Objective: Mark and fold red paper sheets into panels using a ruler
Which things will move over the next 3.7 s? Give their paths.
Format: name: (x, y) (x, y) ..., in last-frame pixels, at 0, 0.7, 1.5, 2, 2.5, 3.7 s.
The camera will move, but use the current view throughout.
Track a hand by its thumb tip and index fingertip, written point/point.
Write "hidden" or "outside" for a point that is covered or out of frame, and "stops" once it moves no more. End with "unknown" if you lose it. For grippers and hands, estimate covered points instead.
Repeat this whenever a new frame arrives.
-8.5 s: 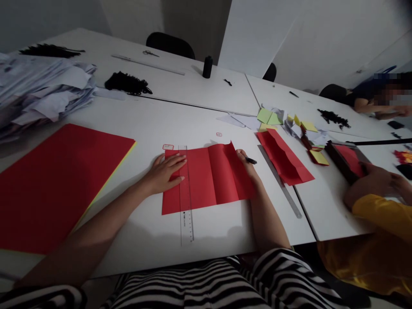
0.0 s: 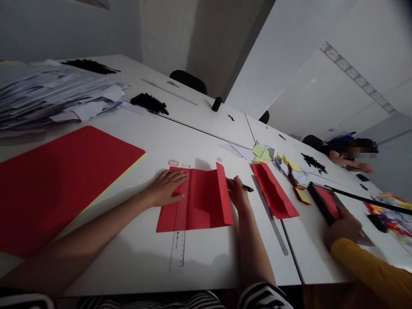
creased red paper sheet: (196, 199) (202, 201) stops

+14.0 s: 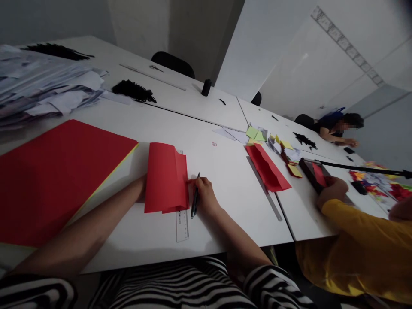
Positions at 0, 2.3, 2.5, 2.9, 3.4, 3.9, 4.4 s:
creased red paper sheet: (166, 179) (205, 169) (224, 169) (217, 171) (214, 180) (188, 165) (192, 165)
clear plastic ruler: hidden (171, 196) (156, 191) (171, 209) stops
black pen: (195, 197) (238, 184) (259, 193) (257, 200) (247, 204) (235, 187) (233, 182)
right hand: (195, 192)/(189, 186) (230, 177)/(228, 173) (248, 179)/(244, 177) (243, 184)/(238, 180) (232, 192)/(227, 188) (234, 180)/(232, 177) (242, 175)/(233, 164)

